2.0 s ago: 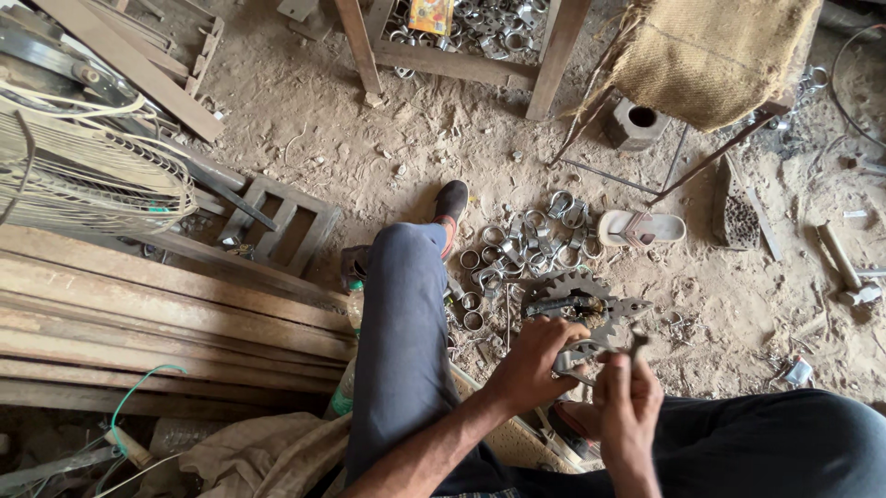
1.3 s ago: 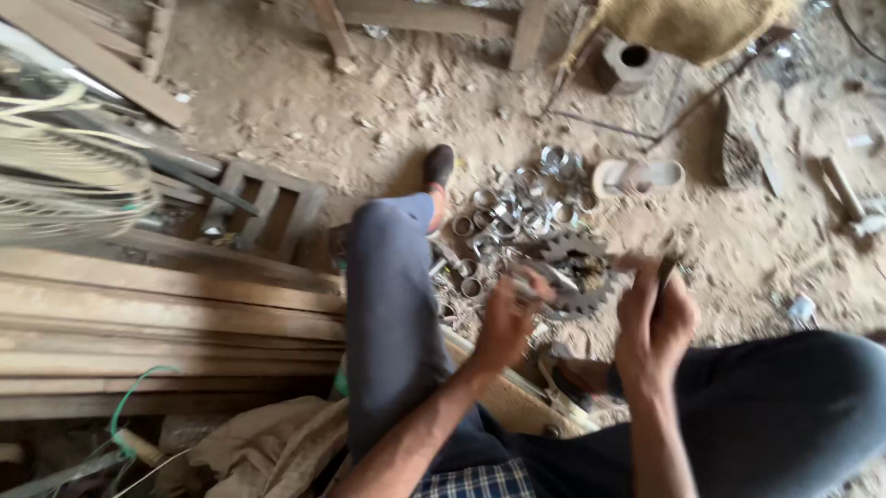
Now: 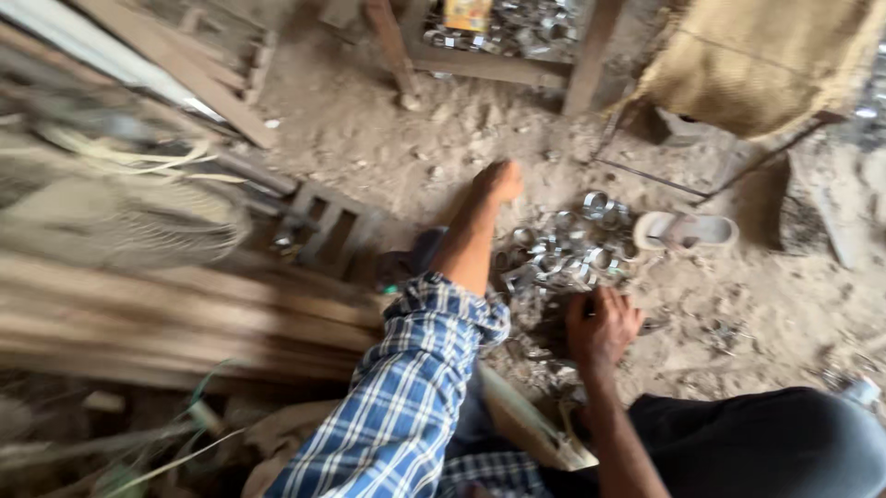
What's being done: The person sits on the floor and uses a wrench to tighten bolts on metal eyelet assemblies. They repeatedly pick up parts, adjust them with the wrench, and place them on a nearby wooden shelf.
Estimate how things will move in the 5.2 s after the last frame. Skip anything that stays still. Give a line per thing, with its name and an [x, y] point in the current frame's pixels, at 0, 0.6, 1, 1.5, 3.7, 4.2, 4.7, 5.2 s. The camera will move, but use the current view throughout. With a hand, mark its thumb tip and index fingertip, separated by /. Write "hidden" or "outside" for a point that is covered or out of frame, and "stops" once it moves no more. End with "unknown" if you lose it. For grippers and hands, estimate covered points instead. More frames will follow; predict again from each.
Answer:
steel wrench: hidden [494, 413] [503, 400] [491, 303] [771, 19] [763, 15] [603, 317] [570, 437]
metal eyelet assembly: hidden hidden hidden hidden hidden [510, 57] [520, 323] [539, 398]
left hand: [528, 176]/[523, 172] [463, 144]/[436, 124] [419, 118]/[409, 123] outside [540, 46]/[536, 36] [518, 46]/[509, 47] [504, 306]/[522, 304] [547, 399]/[539, 385]
right hand: [584, 290]/[592, 293] [462, 382]/[468, 369] [427, 378]/[436, 376] [455, 319]/[442, 318] [758, 49]/[754, 21] [748, 52]/[756, 36] [615, 330]/[603, 299] [572, 451]/[570, 424]

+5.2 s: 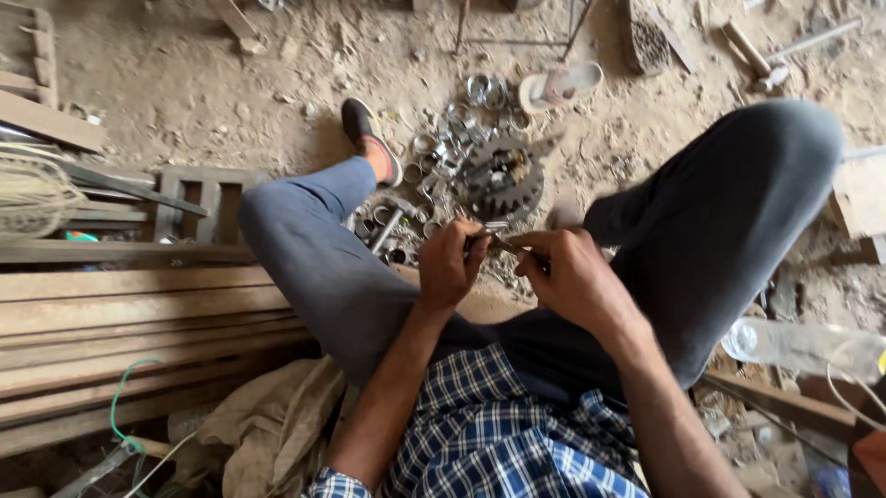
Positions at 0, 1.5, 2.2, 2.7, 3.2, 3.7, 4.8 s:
steel wrench: [515, 248] [461, 140] [468, 146] [423, 164] [415, 190] [463, 155] [453, 179]
metal eyelet assembly: [479, 242] [429, 197] [458, 182] [425, 186] [390, 196] [417, 180] [458, 216]
left hand: [486, 237]/[475, 232] [419, 183]/[428, 184] [467, 203]/[447, 166] [436, 194]/[421, 179] [405, 200]/[407, 192] [436, 186]/[426, 186] [465, 223]/[448, 204]
right hand: [522, 258]/[511, 237] [489, 146]/[470, 137] [459, 152]/[462, 154] [427, 158]/[420, 151] [450, 204]/[419, 191] [473, 154]/[465, 149] [449, 161]/[446, 164]

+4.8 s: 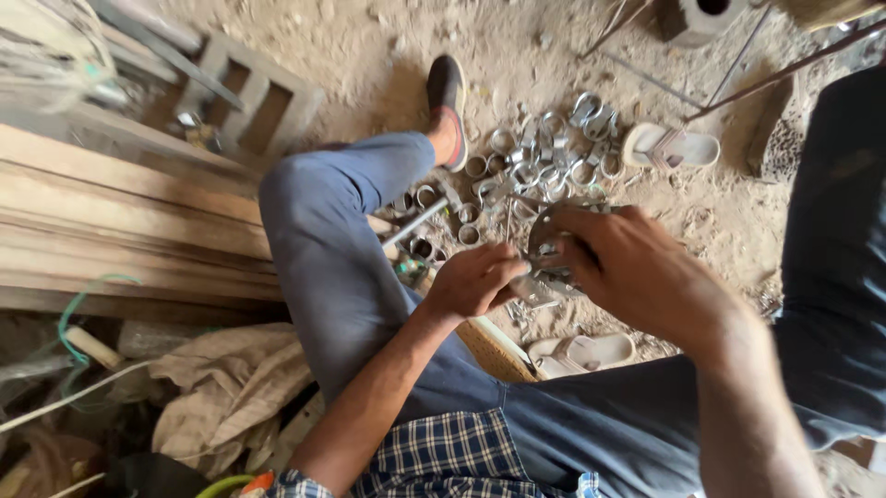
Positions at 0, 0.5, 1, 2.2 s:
steel wrench: [554, 263] [642, 377] [707, 452] [709, 241]
metal eyelet assembly: [526, 281] [557, 334] [574, 369] [610, 193]
left hand: [528, 290]/[523, 266] [569, 348]/[565, 325] outside [608, 180]/[593, 203]
right hand: [562, 245]/[553, 238] [664, 361]/[716, 313] [767, 420]/[762, 404] [746, 207]/[778, 142]

